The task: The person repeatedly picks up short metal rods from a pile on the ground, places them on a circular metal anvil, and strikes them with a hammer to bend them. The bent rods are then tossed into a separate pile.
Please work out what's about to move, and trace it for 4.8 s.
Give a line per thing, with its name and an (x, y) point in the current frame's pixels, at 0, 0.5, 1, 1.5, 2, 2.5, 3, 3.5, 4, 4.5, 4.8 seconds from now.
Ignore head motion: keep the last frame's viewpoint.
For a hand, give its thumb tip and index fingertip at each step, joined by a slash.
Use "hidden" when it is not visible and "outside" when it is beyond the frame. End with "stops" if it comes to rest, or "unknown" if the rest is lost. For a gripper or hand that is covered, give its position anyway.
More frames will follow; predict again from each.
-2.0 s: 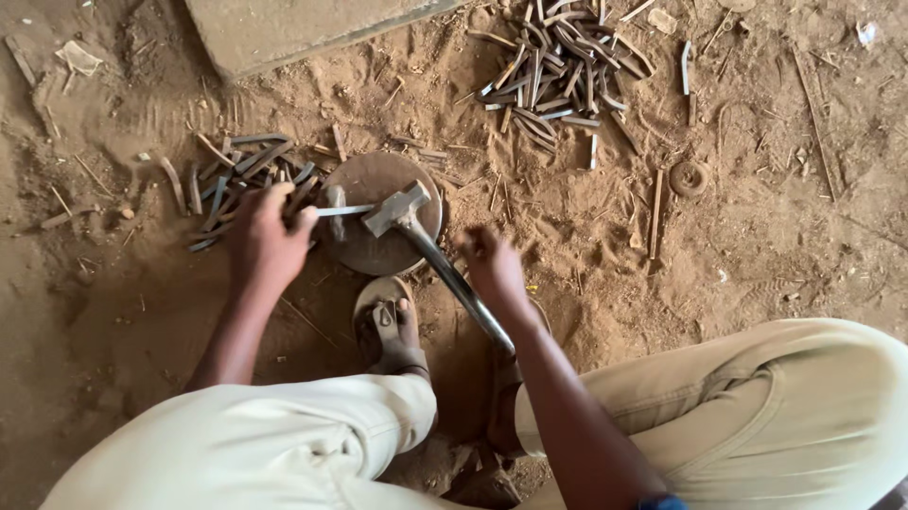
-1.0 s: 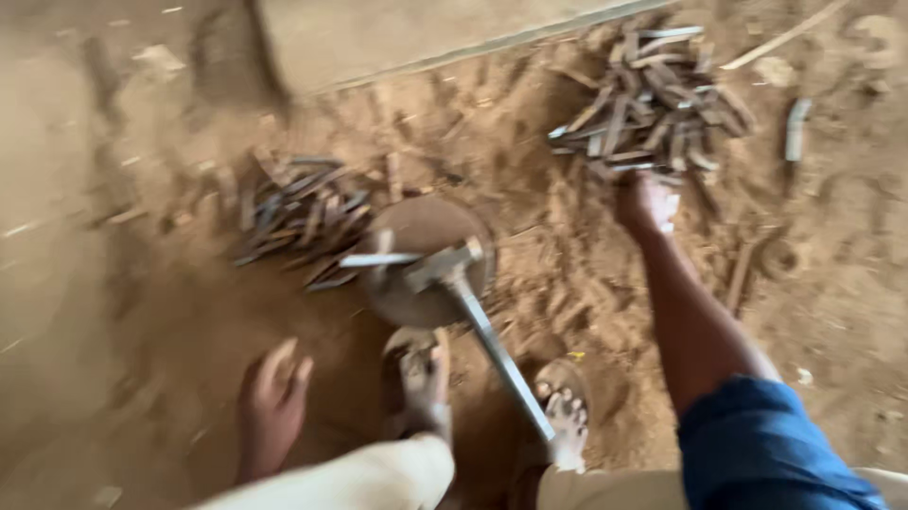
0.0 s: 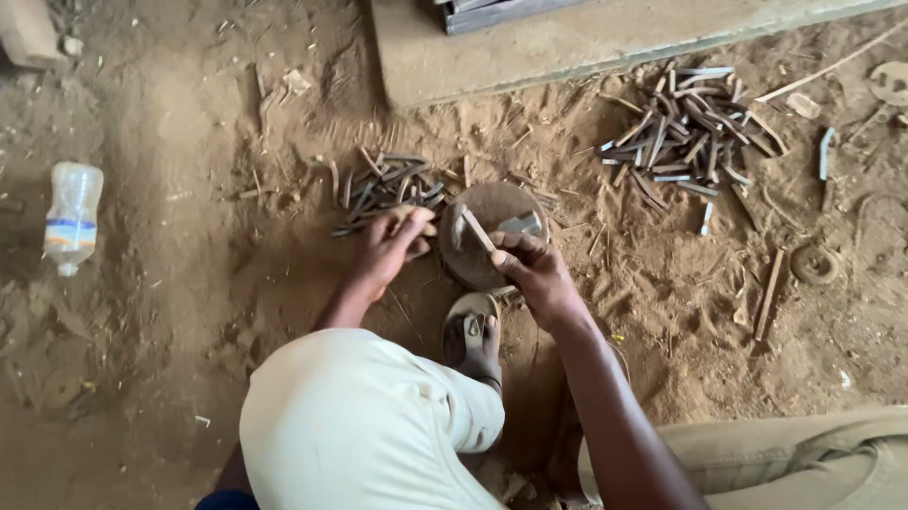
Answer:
steel-handled hammer: (522, 229) (522, 229) (540, 260) (560, 258) (535, 244) (547, 203) (526, 248) (524, 261) (523, 236) (562, 200) (510, 239)
rusty brown metal rod: (478, 231) (477, 253) (454, 206) (453, 217) (464, 221) (467, 220) (468, 216) (466, 209) (466, 215) (466, 220) (464, 223)
left hand: (419, 215)/(427, 212) (456, 241)/(454, 241) (431, 196)/(431, 208) (441, 217)/(438, 213) (448, 224)/(445, 216) (453, 221)/(446, 217) (452, 218)/(446, 215) (449, 208)/(445, 209) (451, 206)/(440, 212) (451, 210)/(441, 217) (450, 212)/(442, 220)
right hand: (496, 256)/(489, 241) (518, 244)/(504, 240) (527, 284)/(534, 286) (545, 276)/(550, 278) (526, 275)/(537, 266) (530, 263)/(555, 234) (521, 270)/(531, 259) (517, 282)/(527, 274) (524, 265)/(537, 245) (553, 253)/(562, 229) (511, 267)/(527, 256)

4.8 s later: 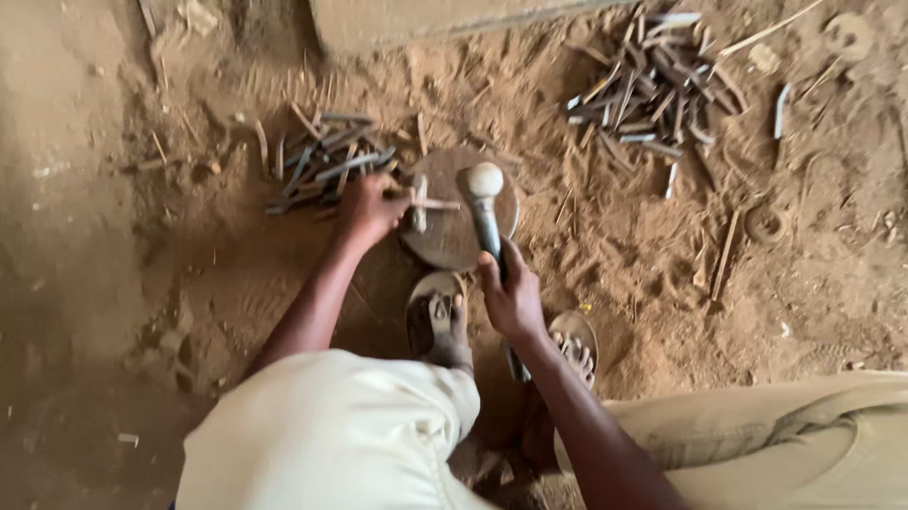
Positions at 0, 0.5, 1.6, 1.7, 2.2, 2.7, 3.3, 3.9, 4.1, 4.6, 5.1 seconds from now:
rusty brown metal rod: (428, 204) (367, 171) hidden hidden hidden hidden hidden hidden hidden hidden hidden
curved rusty metal rod: hidden hidden hidden hidden hidden hidden (539, 126) (351, 146) (307, 129) (341, 115) (347, 87)
curved dark metal rod: hidden hidden hidden hidden hidden hidden (561, 123) (407, 185) (445, 162) (463, 243) (473, 238)
left hand: (413, 193)/(405, 201) (349, 167)/(346, 174) unknown
right hand: (485, 255)/(499, 240) (492, 260)/(507, 241) (578, 169)/(576, 170) (601, 151)/(603, 153) (595, 120)/(619, 116) (614, 133)/(628, 120) (516, 154)/(510, 155) (365, 214)/(363, 184) (409, 188)/(406, 177) (463, 250)/(470, 238) (470, 242)/(489, 231)

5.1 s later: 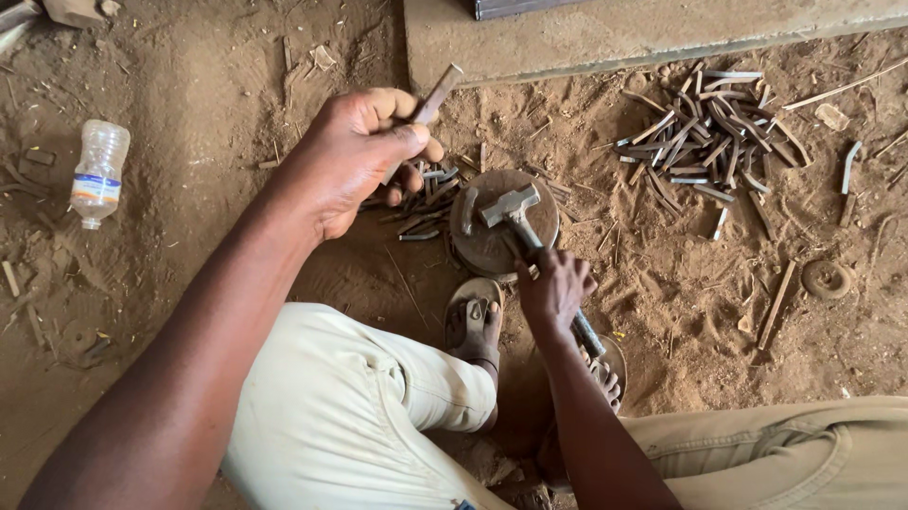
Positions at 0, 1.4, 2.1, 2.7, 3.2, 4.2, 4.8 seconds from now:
steel-handled hammer: (531, 241) (579, 239) (555, 222) (598, 194) (537, 243) (536, 229) (546, 227)
curved rusty metal rod: (426, 113) (466, 214) (481, 222) (489, 220) (485, 218) (488, 225) hidden
left hand: (421, 135)/(429, 129) (461, 214)/(461, 210) (467, 220)/(463, 220) (475, 215)/(469, 216) (472, 213)/(466, 222) (470, 217)/(463, 224) (467, 223)/(467, 220)
right hand: (517, 267)/(537, 260) (584, 261)/(556, 272) (547, 268)/(549, 275) (556, 261)/(550, 262) (531, 285)/(546, 293) (536, 276)/(541, 278) (549, 264)/(550, 280)

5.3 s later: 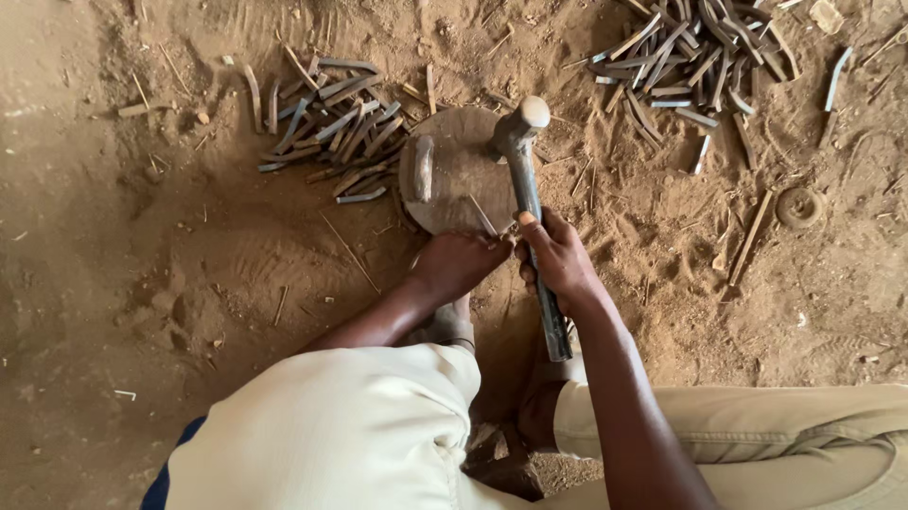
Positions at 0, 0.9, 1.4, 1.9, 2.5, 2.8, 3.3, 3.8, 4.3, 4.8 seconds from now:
steel-handled hammer: (525, 184) (518, 193) (505, 191) (516, 198) (527, 203) (533, 202) (521, 213) (509, 231) (528, 223) (499, 239)
curved dark metal rod: (485, 218) (439, 165) (442, 166) (443, 166) (447, 207) (448, 207) (448, 204) (443, 201) (454, 214) (454, 213)
left hand: (490, 257)/(495, 250) (423, 155)/(414, 155) (421, 156)/(414, 158) (423, 152)/(413, 156) (434, 221)/(433, 244) (437, 224)/(439, 242) (440, 218)/(441, 239) (438, 211)/(441, 234) (443, 227)/(454, 246) (442, 227)/(454, 249)
right hand: (522, 216)/(520, 231) (508, 223)/(513, 234) (501, 227)/(503, 226) (504, 231)/(504, 240) (520, 226)/(524, 248) (531, 245)/(527, 249) (525, 257)/(524, 259) (515, 255)/(526, 272) (527, 269)/(523, 275) (511, 281)/(526, 276)

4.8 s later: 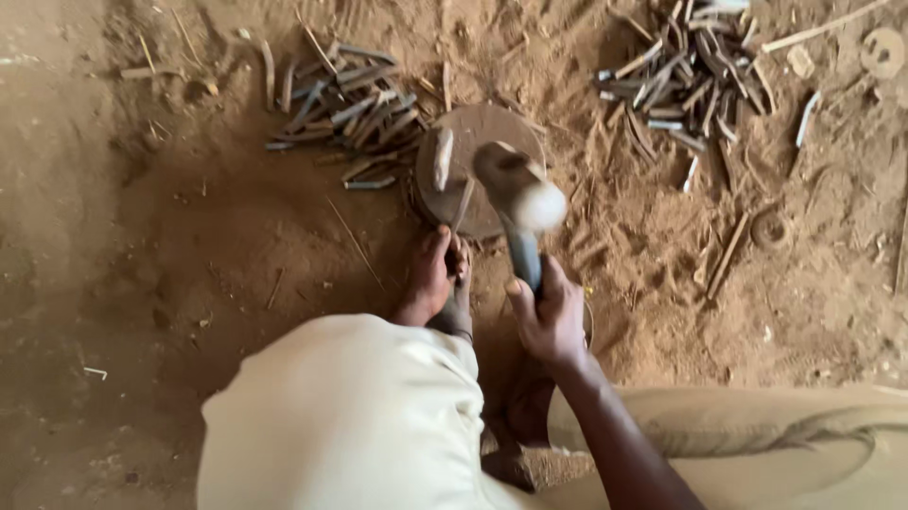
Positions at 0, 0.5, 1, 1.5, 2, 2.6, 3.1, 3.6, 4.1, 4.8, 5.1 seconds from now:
steel-handled hammer: (521, 227) (533, 222) (528, 224) (524, 218) (518, 199) (518, 209) (518, 209) (518, 209) (518, 209) (499, 196) (533, 218)
curved dark metal rod: (463, 207) (450, 214) (390, 122) hidden hidden hidden hidden hidden hidden hidden hidden
flat grey metal rod: hidden hidden hidden hidden hidden hidden (502, 158) (522, 158) (537, 113) (420, 98) (424, 164)
left hand: (444, 223)/(453, 245) (429, 218)/(444, 242) (369, 143)/(359, 162) (310, 130)/(281, 82) (589, 136)/outside (589, 145)/(588, 54) (578, 193)/(574, 101) (583, 134)/(595, 33) (503, 97)/outside (397, 99)/(399, 100) (416, 157)/(414, 152)
right hand: (512, 277)/(526, 274) (523, 250)/(534, 269) (508, 250)/(520, 267) (500, 245)/(512, 257) (493, 243)/(512, 221) (600, 164)/(597, 161) (521, 167)/(522, 169) (530, 160)/(546, 143) (585, 113)/(601, 91) (485, 247)/(508, 230) (513, 252)/(505, 255)

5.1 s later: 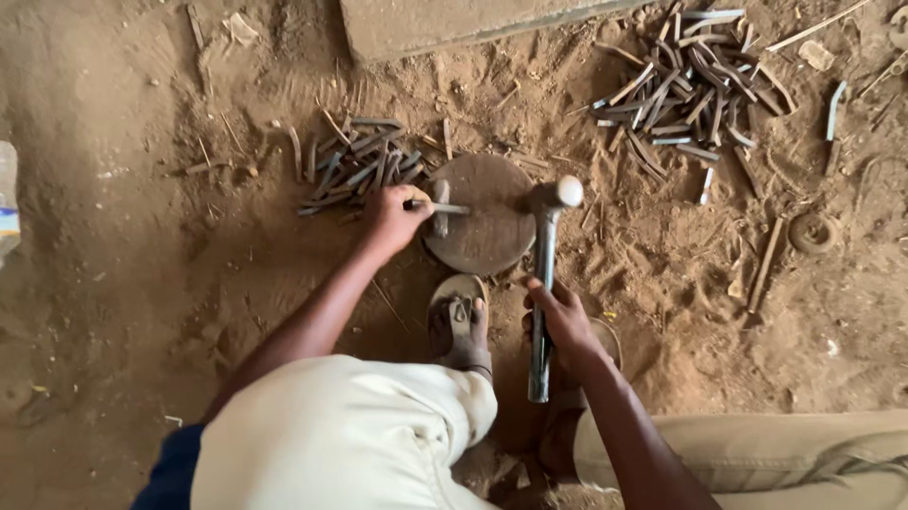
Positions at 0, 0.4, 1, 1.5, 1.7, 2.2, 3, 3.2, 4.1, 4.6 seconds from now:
steel-handled hammer: (546, 248) (531, 238) (504, 240) (674, 256) (529, 231) (526, 229) (690, 254) (486, 235) (524, 244) (544, 216)
flat grey metal rod: (441, 208) (446, 210) (454, 209) (461, 209) (459, 208) (458, 207) (458, 212) (443, 205) (449, 209) (457, 210)
left hand: (432, 203)/(430, 199) (439, 199)/(418, 214) (445, 199)/(433, 209) (446, 200)/(430, 217) (447, 196)/(432, 208) (450, 196)/(429, 202) (447, 202)/(426, 213) (446, 198)/(434, 203) (445, 202)/(429, 215) (447, 205)/(434, 214)
right hand: (532, 282)/(527, 285) (512, 280)/(526, 265) (503, 273)/(510, 275) (560, 273)/(567, 251) (528, 272)/(530, 257) (525, 269)/(523, 268) (563, 272)/(548, 273) (498, 278)/(509, 280) (520, 277)/(529, 290) (536, 262)/(533, 264)

